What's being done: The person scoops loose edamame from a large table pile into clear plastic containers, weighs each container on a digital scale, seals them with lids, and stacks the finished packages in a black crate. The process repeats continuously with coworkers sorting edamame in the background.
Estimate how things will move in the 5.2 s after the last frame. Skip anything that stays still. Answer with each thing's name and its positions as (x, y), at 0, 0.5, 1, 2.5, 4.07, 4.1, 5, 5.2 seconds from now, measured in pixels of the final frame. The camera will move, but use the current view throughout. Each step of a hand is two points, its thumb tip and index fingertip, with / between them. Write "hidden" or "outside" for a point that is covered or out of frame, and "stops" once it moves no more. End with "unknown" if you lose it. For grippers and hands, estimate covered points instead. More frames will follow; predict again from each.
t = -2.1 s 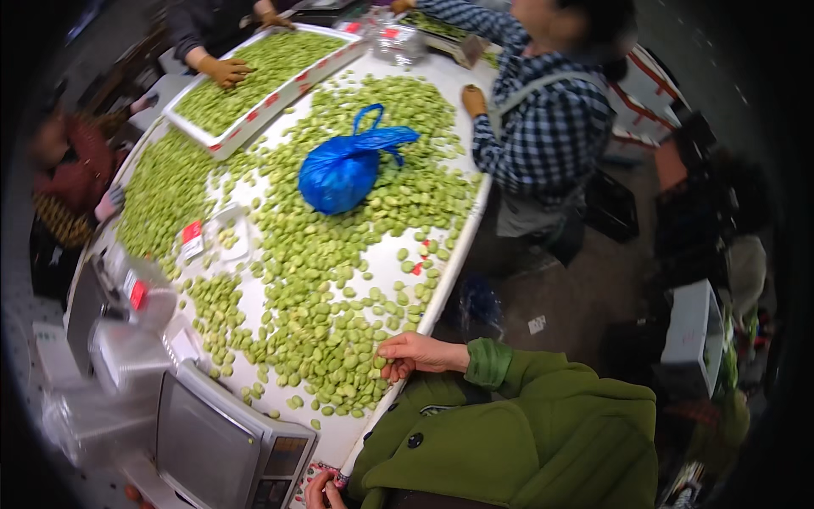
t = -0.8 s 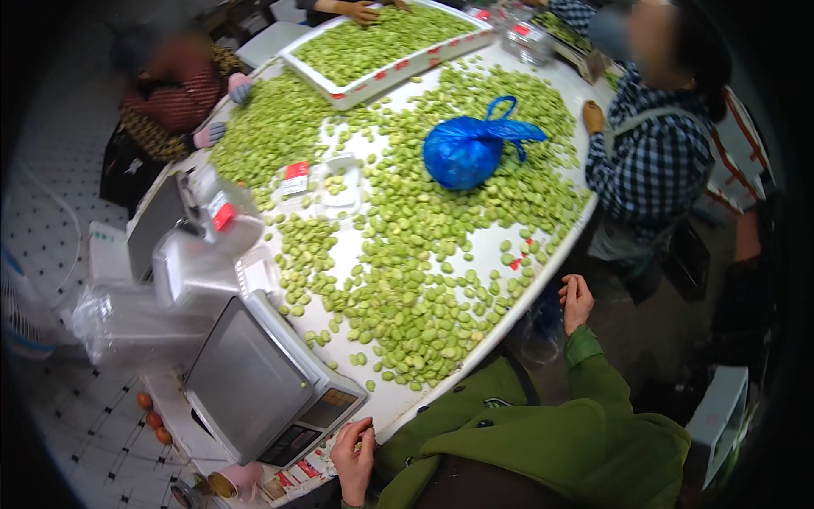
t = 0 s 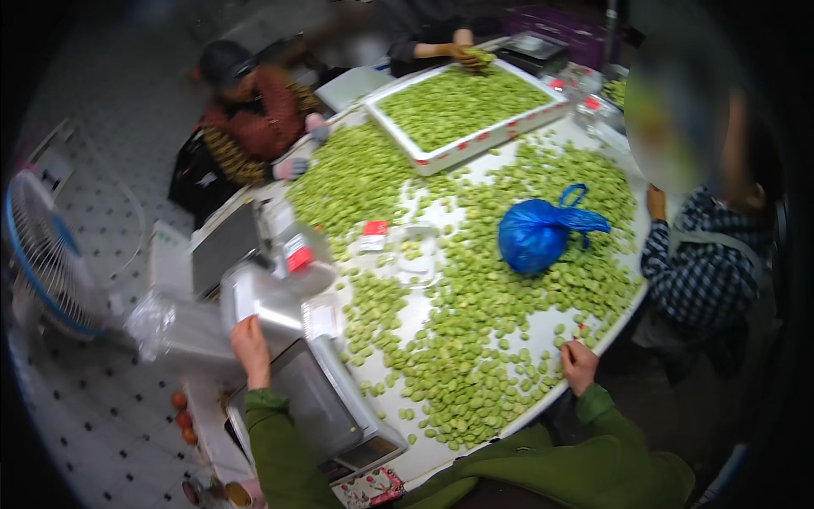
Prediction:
clear plastic container: (246, 300) (246, 292) (244, 290) (306, 408) stops
left hand: (252, 319)/(253, 317) (250, 309)/(247, 313) (249, 312)/(241, 311) (420, 423)/(405, 405) (391, 380)/(381, 369) (391, 380)/(381, 369) (394, 373)/(387, 360) (407, 374)/(400, 361)
right hand: (563, 349)/(564, 349) (562, 350)/(564, 351) (564, 347)/(566, 347) (407, 311)/(399, 295) (464, 253)/(462, 246) (463, 260)/(461, 254) (426, 342)/(413, 327) (431, 381)/(418, 367)

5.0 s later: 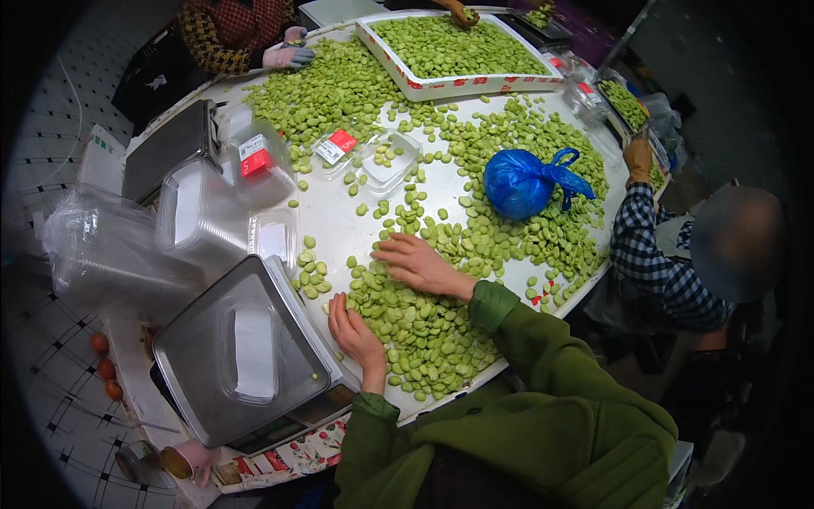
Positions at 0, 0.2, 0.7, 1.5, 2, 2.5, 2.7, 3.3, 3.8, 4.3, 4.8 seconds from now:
large handful of green beans: hidden hidden (419, 323) (418, 340) (250, 343) (244, 359) (252, 350) hidden hidden hidden hidden
small handful of green beans: hidden hidden hidden hidden hidden hidden hidden (414, 354) (420, 328) (440, 312) (267, 323)
left hand: (350, 310)/(341, 296) (365, 313)/(357, 297) (400, 324)/(393, 303) (394, 332)/(396, 312) (217, 338)/(219, 317) (209, 357)/(218, 343) (225, 357)/(224, 348) (260, 373)/(234, 360) (266, 396)/(250, 382) (253, 388)/(238, 365) (218, 361)/(217, 329)
right hand: (391, 277)/(377, 258) (395, 322)/(381, 305) (429, 308)/(423, 286) (422, 315)/(410, 306) (246, 310)/(234, 305) (223, 344)/(219, 331) (240, 361)/(226, 340) (419, 384)/(403, 362) (413, 338)/(406, 325) (427, 286)/(422, 279) (249, 332)/(245, 321)

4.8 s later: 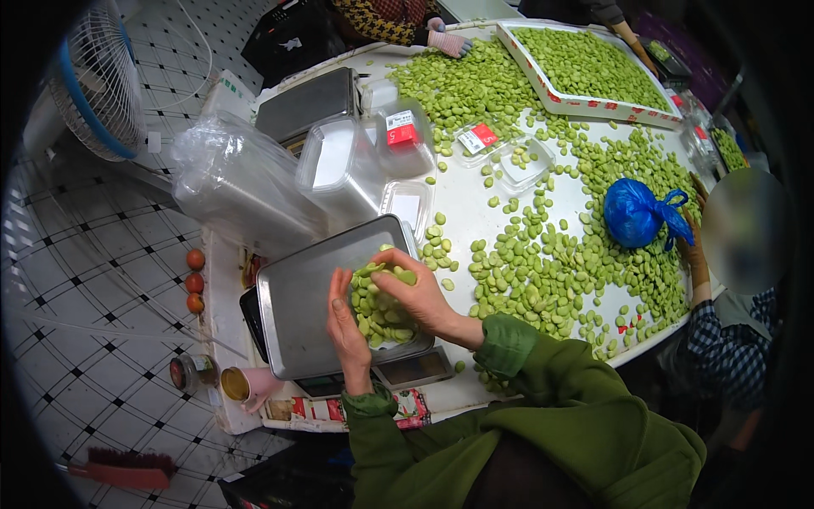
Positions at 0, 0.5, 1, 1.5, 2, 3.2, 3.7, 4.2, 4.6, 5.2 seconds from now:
left hand: (332, 297)/(336, 270) (337, 316)/(333, 290) (508, 363)/(514, 346) (476, 383)/(475, 368) (502, 379)/(500, 354) (481, 374)/(479, 362) (499, 373)/(496, 364) (487, 371)/(486, 359) (395, 337)/(383, 321) (390, 311)/(384, 298)
right hand: (375, 278)/(372, 268) (402, 277)/(397, 275) (541, 326)/(541, 314) (516, 327)/(512, 315) (508, 326)/(507, 315) (572, 328)/(573, 306) (552, 326)/(549, 311) (516, 299)/(505, 294) (488, 326)/(476, 314) (520, 329)/(513, 323)

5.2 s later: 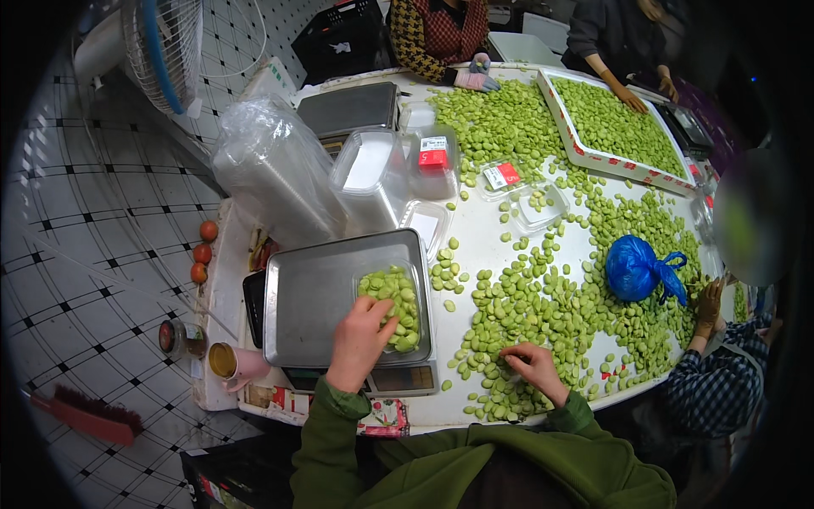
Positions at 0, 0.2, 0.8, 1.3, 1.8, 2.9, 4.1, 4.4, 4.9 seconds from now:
clear plastic container: (390, 307) (390, 307) (390, 307) (390, 307) (390, 307) (390, 307) (451, 328) (515, 366) (512, 360)
clear lid with red and white label: (425, 227) (425, 227) (425, 227) (425, 227) (425, 227) (489, 336) (459, 327) (519, 364) (515, 357)
left hand: (392, 319)/(389, 306) (382, 313)/(379, 302) (497, 380)/(498, 369) (484, 396)/(480, 391) (473, 405)/(473, 398) (461, 373)/(455, 352) (418, 363)/(399, 338) (487, 365)/(481, 345) (480, 357)/(477, 346)
right hand: (509, 359)/(503, 354) (505, 362)/(500, 355) (514, 341)/(511, 338) (477, 303)/(474, 294) (435, 265)/(433, 258) (539, 320)/(539, 322) (494, 296)/(488, 267) (555, 359)/(559, 340) (533, 325)/(530, 315)

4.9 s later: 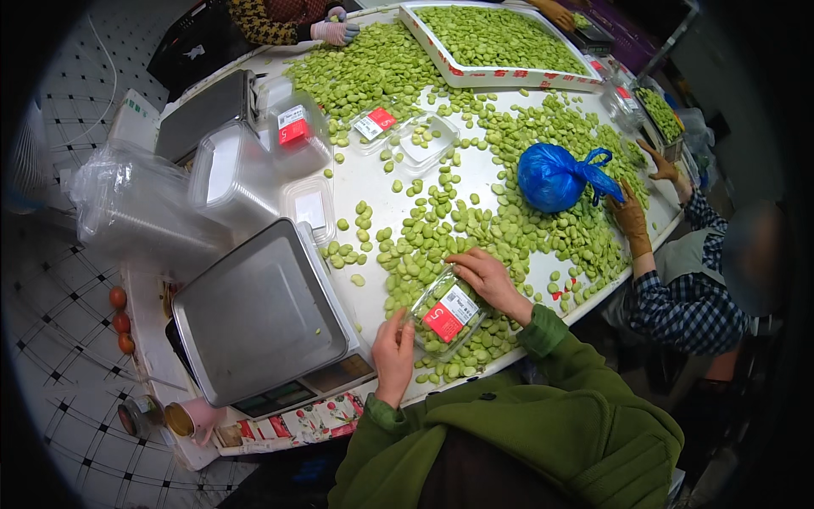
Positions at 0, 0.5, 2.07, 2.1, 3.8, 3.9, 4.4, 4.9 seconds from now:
clear plastic container: (446, 314) (445, 317) (347, 344) (340, 362) hidden hidden hidden hidden
clear lid with red and white label: (449, 310) (448, 315) (363, 312) (356, 328) hidden hidden hidden hidden
empty clear plastic container: (221, 167) (221, 167) (221, 167) (221, 167) (221, 167) (221, 167) (228, 161) (251, 243)
left hand: (411, 323)/(404, 311) (404, 322)/(402, 321) (350, 411)/(327, 389) (348, 423)/(328, 397) (218, 329)/(205, 312) (228, 253)/(214, 233) (219, 187)/(215, 185) (247, 299)/(243, 292)
right hand: (456, 270)/(450, 260) (458, 272)/(458, 270) (412, 335)/(389, 305) (401, 353)/(376, 320) (461, 348)/(458, 343) (466, 348)/(464, 343) (456, 352)/(455, 348) (453, 353)/(452, 349)

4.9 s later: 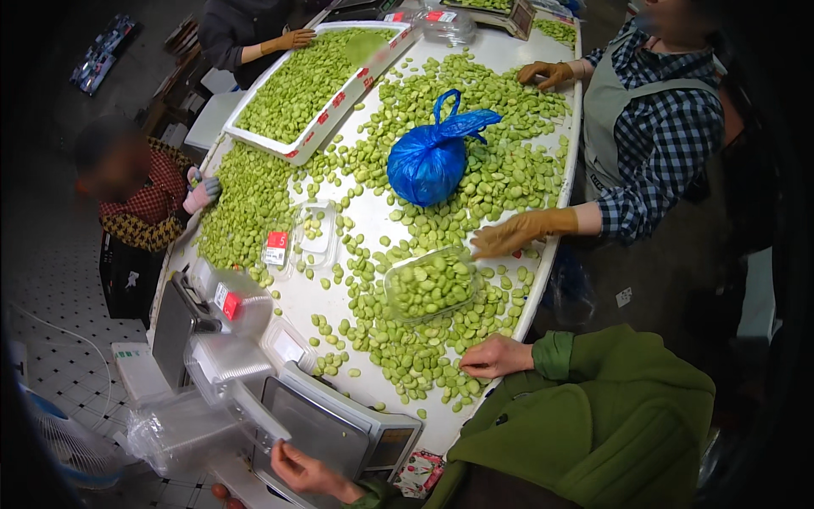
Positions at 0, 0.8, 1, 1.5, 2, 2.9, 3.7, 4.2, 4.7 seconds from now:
empty clear plastic container: (254, 414) (285, 448) (276, 475) (305, 456) (390, 322) (377, 345) stops
clear container filled with beans: (431, 284) (418, 304) (382, 361) (317, 456) stops
clear lid with red and white label: (287, 345) (287, 345) (287, 345) (287, 345) (287, 345) (287, 345) (301, 325) (366, 389) (391, 492)
left hand: (283, 446)/(278, 443) (326, 468)/(320, 468) (328, 498)/(321, 493) (367, 494)/(356, 488) (440, 338)/(420, 332) (429, 440)/(431, 443) (430, 440)/(429, 442) (406, 439)/(375, 429) outside
right hand: (467, 371)/(465, 368) (446, 271)/(441, 267) (408, 314)/(400, 315) (334, 417)/(325, 407) (475, 297)/(470, 297) (324, 348)/(317, 346) (335, 322)/(334, 320) (404, 339)/(414, 334) (346, 452)/(325, 458)

